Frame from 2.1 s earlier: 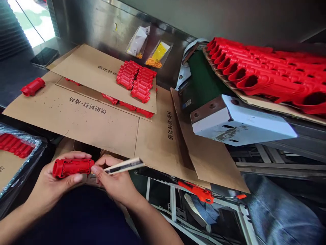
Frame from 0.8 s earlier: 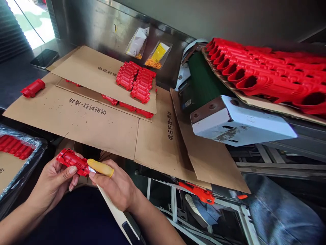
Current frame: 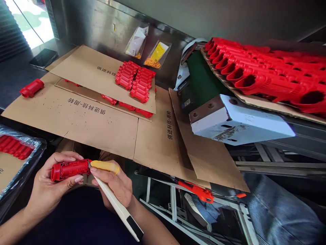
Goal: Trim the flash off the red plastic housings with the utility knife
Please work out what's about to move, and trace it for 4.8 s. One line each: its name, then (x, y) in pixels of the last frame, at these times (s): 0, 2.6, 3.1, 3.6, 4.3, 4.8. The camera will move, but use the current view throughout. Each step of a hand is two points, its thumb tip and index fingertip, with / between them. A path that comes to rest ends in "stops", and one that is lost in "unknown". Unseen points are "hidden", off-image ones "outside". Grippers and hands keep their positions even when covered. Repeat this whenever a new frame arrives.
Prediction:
white utility knife: (117, 205) hidden (160, 157) (124, 171) (122, 177) (110, 193)
red plastic housing: (71, 169) hidden (41, 92) stops
red plastic housing: hidden (128, 68) (115, 72) (83, 168) (86, 161) (79, 158)
left hand: (85, 173)/(75, 164) (133, 71)/(133, 67) (120, 89)/(120, 90) (80, 174)/(85, 165) (79, 167)/(76, 159) (78, 152)/(78, 153)

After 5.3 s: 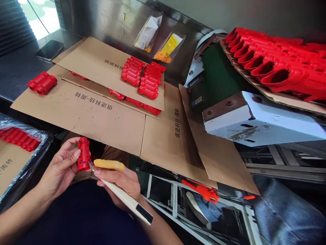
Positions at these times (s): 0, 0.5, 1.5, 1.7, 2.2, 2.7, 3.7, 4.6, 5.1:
white utility knife: (123, 196) (121, 198) (118, 207) (120, 205) (131, 203) (123, 201) (125, 202) (132, 177) (127, 185)
red plastic housing: (84, 154) (84, 155) (85, 164) (86, 165) (83, 158) (80, 157) (79, 158) (86, 158) (88, 161)
left hand: (83, 151)/(83, 140) (82, 152)/(84, 141) (87, 154)/(96, 149) (88, 156)/(97, 151) (84, 149)/(91, 142) (82, 159)/(70, 150) (80, 159)/(70, 151) (83, 156)/(80, 144) (88, 161)/(83, 154)
right hand: (98, 182)/(92, 173) (95, 182)/(90, 176) (90, 195)/(80, 190) (90, 191)/(85, 189) (101, 196)/(96, 188) (101, 178)/(96, 167) (102, 180)/(97, 171) (106, 171)/(104, 166) (104, 172)/(100, 162)

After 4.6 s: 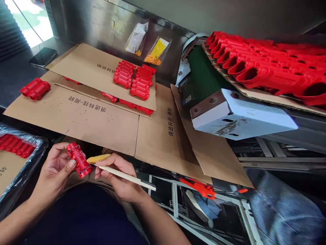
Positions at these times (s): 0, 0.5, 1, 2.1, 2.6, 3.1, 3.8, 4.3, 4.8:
white utility knife: (125, 176) (119, 184) (113, 197) (114, 198) (115, 201) (123, 157) (122, 197) (123, 199) (131, 210)
red plastic housing: (79, 160) (82, 163) (80, 164) (81, 165) (81, 166) (83, 173) (72, 165) (72, 166) (76, 161)
left hand: (76, 158)/(73, 147) (82, 163)/(77, 157) (84, 166)/(80, 163) (84, 167)/(81, 164) (84, 167)/(80, 163) (78, 160)/(89, 153) (83, 166)/(76, 159) (81, 168)/(75, 160) (81, 161)/(80, 159)
right hand: (98, 172)/(97, 167) (97, 172)/(92, 163) (91, 174)/(86, 167) (92, 176)/(86, 169) (92, 178)/(85, 170) (98, 159)/(97, 161) (96, 178)/(91, 169) (97, 178)/(91, 172) (95, 217)/(92, 214)

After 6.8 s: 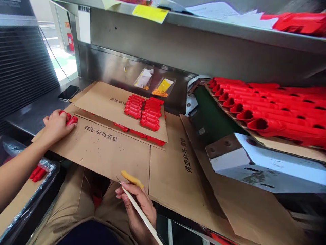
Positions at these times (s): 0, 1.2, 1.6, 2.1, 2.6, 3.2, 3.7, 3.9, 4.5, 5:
white utility knife: (142, 214) (145, 206) (139, 227) (129, 240) outside outside outside outside outside outside
red plastic housing: (132, 114) (105, 192) (102, 195) (97, 190) (90, 187) (87, 192) (91, 200) (92, 200) (93, 202) (88, 189)
left hand: (77, 123)/(70, 122) (101, 192)/(103, 187) (94, 185)/(92, 190) (99, 187)/(97, 186) (93, 184)/(93, 174) (93, 184)/(98, 177) (98, 187)/(105, 183) (99, 188)/(105, 184) (100, 190)/(106, 187) (89, 189)/(83, 180)
right hand: (123, 193)/(120, 184) (119, 196)/(119, 203) (117, 204)/(114, 211) (105, 210)/(103, 217) (110, 227)/(107, 214) (105, 233)/(100, 221) (96, 244)/(88, 234) (95, 244)/(87, 234) outside (110, 222)/(106, 210)

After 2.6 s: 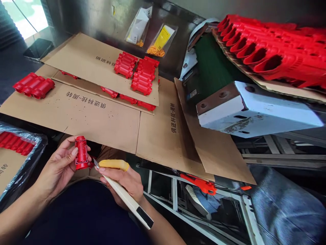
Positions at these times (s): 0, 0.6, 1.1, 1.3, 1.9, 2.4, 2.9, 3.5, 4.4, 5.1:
white utility knife: (126, 197) (122, 198) (118, 206) (117, 206) (117, 219) (121, 197) (121, 200) (122, 200) (121, 210) (132, 174)
red plastic housing: (81, 152) (78, 157) (83, 163) (83, 163) (84, 164) (78, 154) (77, 155) (77, 157) (80, 157) (79, 156)
left hand: (81, 148)/(82, 140) (81, 147)/(87, 142) (88, 151)/(95, 147) (88, 151)/(96, 148) (90, 153)/(97, 150) (77, 152)/(70, 146) unknown
right hand: (101, 179)/(96, 170) (96, 185)/(90, 176) (88, 193)/(78, 187) (88, 193)/(77, 187) (86, 199)/(77, 196) (100, 176)/(96, 167) (99, 177)/(94, 168) (100, 177)/(95, 170) (98, 179)/(93, 174) (109, 171)/(105, 164)

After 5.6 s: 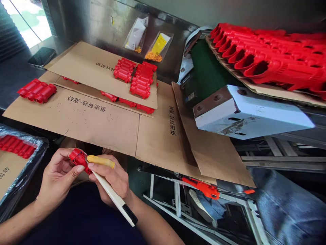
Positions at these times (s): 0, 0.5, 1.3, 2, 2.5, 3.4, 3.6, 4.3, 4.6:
white utility knife: (114, 196) (113, 197) (115, 197) (137, 170) (117, 198) (128, 198) (142, 167) (124, 191) (120, 198)
red plastic housing: (81, 161) (81, 162) (81, 163) (84, 167) (82, 165) (85, 165) (84, 168) (72, 157) (72, 159)
left hand: (85, 164)/(79, 158) (85, 165)/(79, 161) (84, 165)/(79, 160) (81, 162)/(78, 148) (83, 165)/(78, 156) (81, 162)/(77, 151) (81, 161)/(81, 149) (75, 157)/(77, 149) (76, 161)/(76, 151)
right hand: (92, 174)/(86, 165) (91, 174)/(86, 167) (92, 175)/(88, 169) (112, 161)/(108, 158) (93, 175)/(87, 167) (101, 177)/(98, 168) (118, 158)/(112, 156) (99, 170)/(92, 163) (95, 176)/(90, 165)

